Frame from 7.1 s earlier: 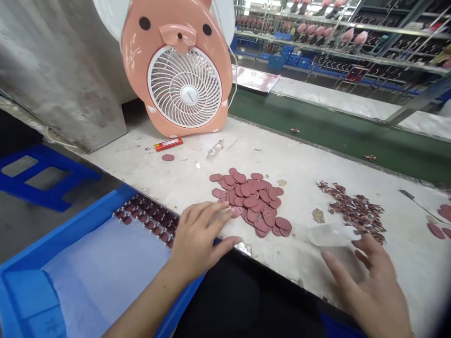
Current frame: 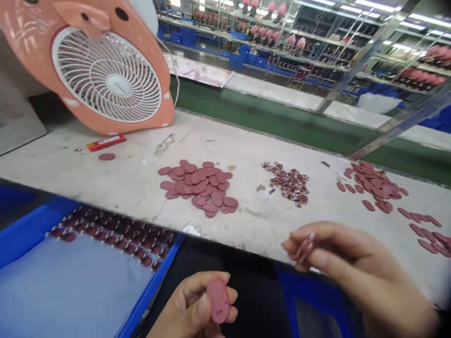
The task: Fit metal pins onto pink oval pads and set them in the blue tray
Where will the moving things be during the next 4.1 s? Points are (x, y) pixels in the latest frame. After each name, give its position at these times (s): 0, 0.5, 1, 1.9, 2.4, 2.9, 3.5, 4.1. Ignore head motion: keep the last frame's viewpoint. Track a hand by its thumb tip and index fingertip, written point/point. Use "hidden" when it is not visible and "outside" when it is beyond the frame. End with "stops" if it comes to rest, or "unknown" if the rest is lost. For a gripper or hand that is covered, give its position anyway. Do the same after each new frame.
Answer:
pink oval pad: hidden (212, 334) (214, 317) (211, 301) (210, 299) (209, 298) (211, 298) (201, 296)
metal pin clip: (304, 251) (228, 322) (224, 312) (219, 307) (218, 304) (216, 303) (216, 296) (206, 288)
right hand: (305, 248)/(298, 237) (236, 331)/(222, 322) (233, 319)/(220, 319) (227, 309)/(216, 315) (226, 304)/(217, 311) (225, 304)/(212, 311) (223, 313)/(211, 290) (206, 305)/(198, 287)

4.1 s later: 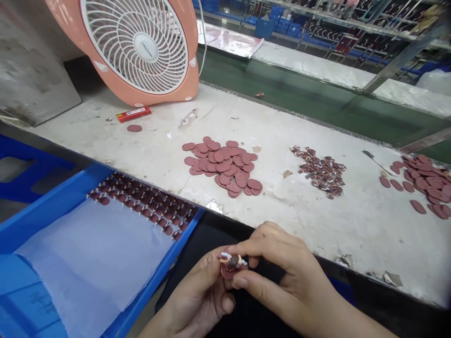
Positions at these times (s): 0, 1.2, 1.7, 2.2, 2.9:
translucent glue bottle: (293, 190) (293, 190) (293, 190) (293, 190) (314, 211)
pink oval pad: (229, 268) (103, 209) (107, 208) hidden hidden
metal pin clip: (233, 261) (100, 206) (105, 205) hidden hidden
left hand: (225, 254)/(236, 257) (106, 209)/(99, 208) (111, 208)/(104, 205) (134, 176)/(128, 162) (206, 187)/(198, 192)

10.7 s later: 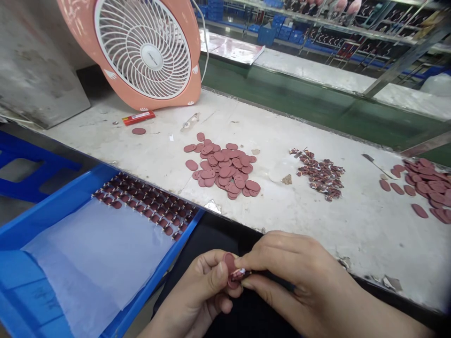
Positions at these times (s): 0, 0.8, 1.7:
pink oval pad: (230, 269) (231, 279) (230, 271)
metal pin clip: (240, 274) (248, 306) (240, 282)
left hand: (231, 259)/(236, 271) (238, 285)/(238, 288) (236, 267)/(235, 272)
right hand: (248, 278)/(240, 286) (247, 301)/(235, 291) (250, 277)/(236, 281)

